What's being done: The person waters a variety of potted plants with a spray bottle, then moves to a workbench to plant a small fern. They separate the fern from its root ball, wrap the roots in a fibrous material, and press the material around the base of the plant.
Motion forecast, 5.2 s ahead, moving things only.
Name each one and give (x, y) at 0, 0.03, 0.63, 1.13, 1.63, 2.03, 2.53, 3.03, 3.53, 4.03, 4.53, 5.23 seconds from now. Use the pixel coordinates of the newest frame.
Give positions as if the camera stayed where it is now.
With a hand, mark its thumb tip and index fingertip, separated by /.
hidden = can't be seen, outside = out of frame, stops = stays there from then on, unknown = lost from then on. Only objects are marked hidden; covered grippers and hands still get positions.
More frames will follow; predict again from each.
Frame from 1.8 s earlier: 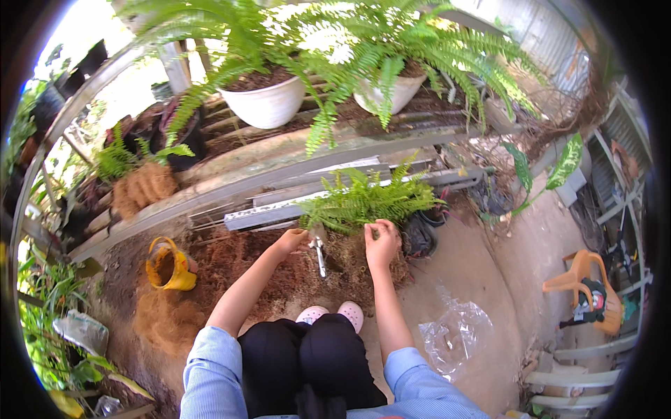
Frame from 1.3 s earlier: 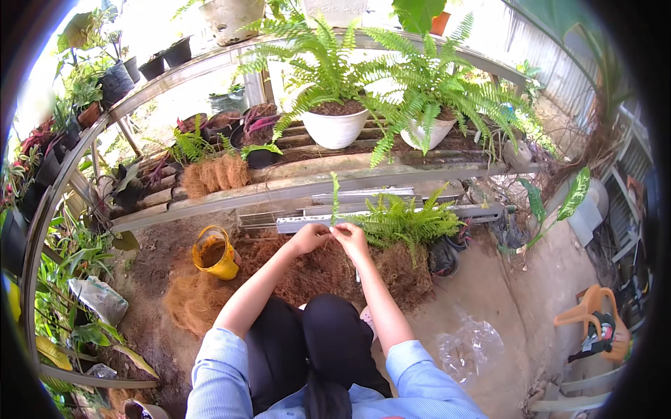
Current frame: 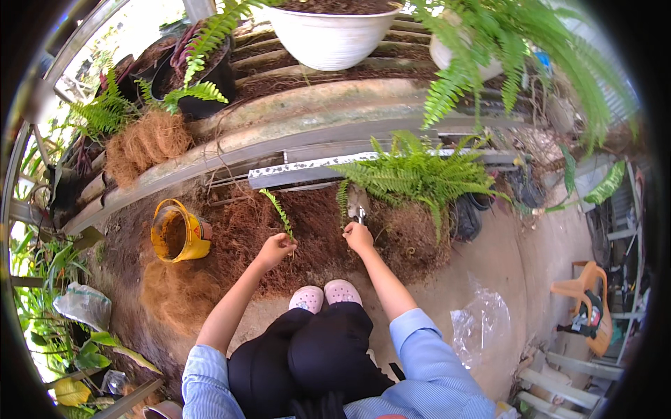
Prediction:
small fern sprigs: (280, 212) (284, 210) (449, 205) (492, 235) (481, 239) (417, 213) (285, 182) (211, 199) (216, 211) (217, 226) (227, 217) (221, 222)
left hand: (295, 247)/(291, 246) (298, 247)/(294, 245) (443, 263)/(440, 256) (477, 290)/(476, 281) (462, 269)/(459, 260) (407, 246)/(407, 238) (305, 236)/(314, 232) (236, 236)/(246, 233) (232, 241)/(238, 238) (234, 249)/(241, 248) stops
right hand: (345, 234)/(348, 230) (347, 234)/(350, 231) (456, 268)/(457, 262) (472, 293)/(477, 279) (466, 275)/(471, 264) (417, 252)/(422, 244) (311, 251)/(316, 245) (248, 243)/(247, 237) (334, 224)/(344, 215) (317, 234)/(301, 219) (305, 227)/(304, 219) (308, 219)/(309, 211)

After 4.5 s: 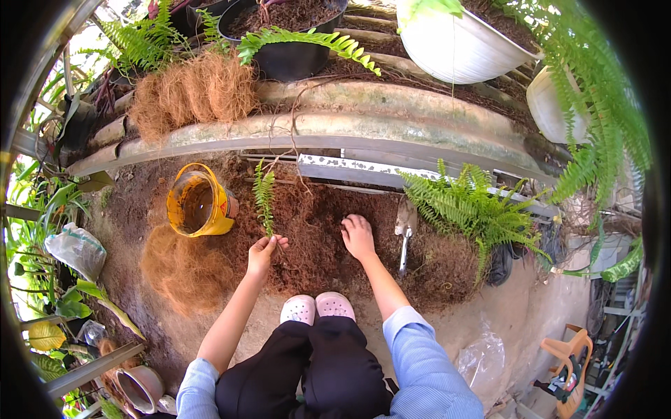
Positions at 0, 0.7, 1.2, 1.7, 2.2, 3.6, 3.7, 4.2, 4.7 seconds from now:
small fern sprigs: (264, 199) (257, 204) (233, 190) (179, 125) (189, 122) (197, 123) (199, 121) (205, 117) (203, 124)
clump of brown potting soil: hidden (349, 224) (362, 212) (291, 175) (275, 193) (252, 205) (250, 209) (255, 194) (256, 202)
left hand: (274, 237)/(279, 237) (269, 238)/(275, 237) (254, 222)/(263, 218) (233, 177)/(250, 165) (226, 182)/(241, 167) (236, 182)/(247, 172) (237, 183)/(249, 173) (194, 176)/(236, 154) (223, 171)/(251, 172)
right hand: (344, 230)/(346, 221) (350, 222)/(353, 214) (376, 196)/(366, 197) (310, 152)/(289, 154) (285, 165)/(268, 166) (232, 204)/(235, 185) (232, 206)/(231, 186) (244, 192)/(238, 185) (247, 197)/(244, 187)

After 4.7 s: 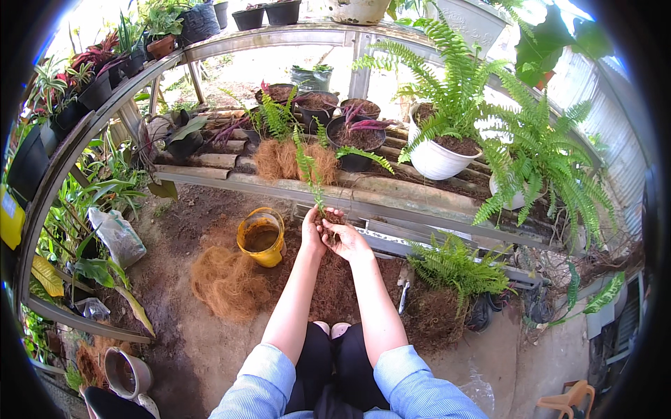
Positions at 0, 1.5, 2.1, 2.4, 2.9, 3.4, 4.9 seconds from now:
small fern sprigs: (313, 180) (311, 183) (314, 186) (317, 187) (313, 182) (315, 184) (327, 192)
clump of brown potting soil: (329, 225) (339, 227) (335, 231) (331, 231) (326, 228) (330, 226) (342, 230)
left hand: (315, 206)/(330, 210) (323, 207)/(329, 209) (324, 208)/(331, 208) (328, 212)/(336, 208) (325, 207)/(334, 202) (312, 202)/(331, 210) (334, 211)/(340, 209)
right hand: (326, 221)/(325, 216) (349, 215)/(335, 214) (342, 215)/(333, 215) (335, 212)/(325, 218) (334, 206)/(325, 215) (343, 206)/(328, 209) (340, 214)/(337, 213)

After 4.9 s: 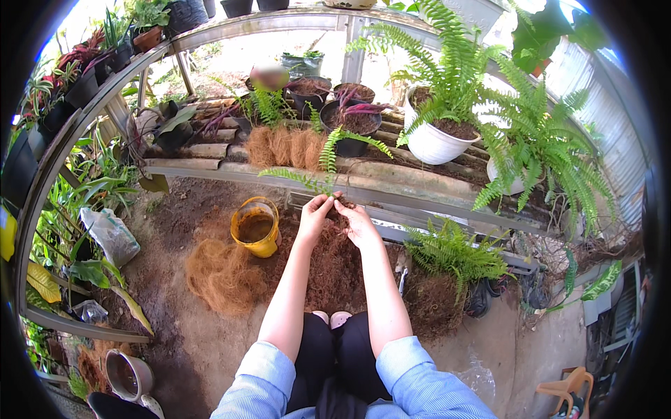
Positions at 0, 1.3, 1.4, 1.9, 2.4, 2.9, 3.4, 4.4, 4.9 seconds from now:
small fern sprigs: (323, 178) (317, 178) (316, 178) (321, 178) (318, 177) (306, 172) (297, 173) (305, 184) (321, 189)
left hand: (331, 197)/(337, 195) (327, 202)/(332, 206) (327, 201)/(332, 206) (330, 203)/(334, 207) (327, 200)/(332, 202) (321, 188)/(337, 186) (310, 192)/(324, 186) (316, 203)/(330, 197) (330, 219)/(343, 217)
right hand: (337, 200)/(333, 200) (346, 205)/(336, 204) (346, 205)/(336, 205) (343, 204)/(335, 203) (339, 203)/(334, 201) (327, 200)/(328, 194) (315, 204)/(322, 184) (320, 209)/(320, 194) (332, 223)/(339, 205)

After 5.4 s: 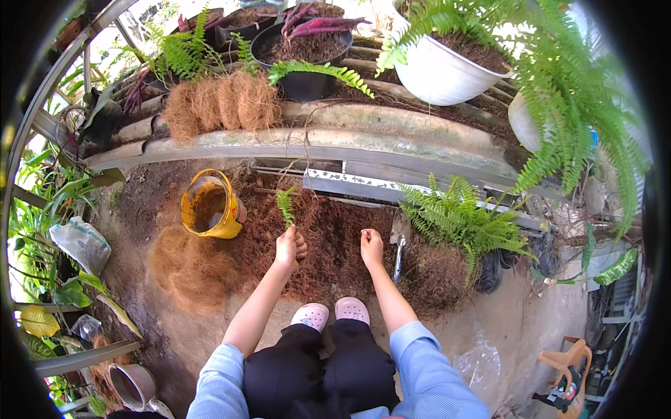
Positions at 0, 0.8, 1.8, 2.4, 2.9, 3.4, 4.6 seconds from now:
small fern sprigs: (285, 206) (301, 200) (295, 197) (305, 195) (298, 194) (299, 201) (302, 200)
clump of brown potting soil: (297, 246) (304, 244) (296, 242) (312, 241) (327, 233) (322, 234) (314, 243)
left hand: (293, 224)/(292, 239) (303, 223)/(305, 237) (292, 224)/(310, 214) (304, 219)/(324, 210) (303, 217)/(321, 209) (307, 219)/(324, 206) (308, 222)/(325, 212)
right hand: (364, 232)/(365, 231) (355, 232)/(357, 226) (294, 242)/(288, 228) (306, 235)/(304, 226) (339, 216)/(329, 212) (322, 226)/(320, 215) (314, 242)/(304, 221)

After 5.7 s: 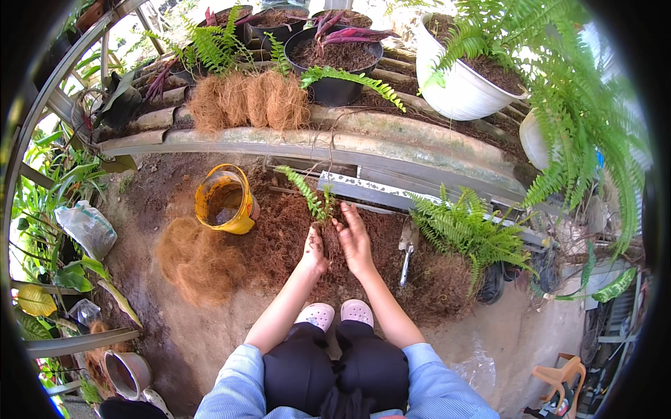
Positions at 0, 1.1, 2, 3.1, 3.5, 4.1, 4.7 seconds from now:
small fern sprigs: (313, 197) (319, 175) (300, 182) (298, 184) (294, 184) (299, 182) (302, 182)
left hand: (318, 219)/(334, 216) (338, 219)/(343, 225) (297, 210)/(325, 207) (301, 215)/(323, 213) (304, 216)/(323, 211) (310, 216)/(330, 211) (315, 209)/(329, 221)
right hand: (347, 227)/(342, 209) (333, 199)/(325, 208) (324, 234)/(331, 207) (327, 238)/(326, 219) (324, 243)/(315, 227) (324, 229)/(322, 213) (355, 218)/(337, 211)

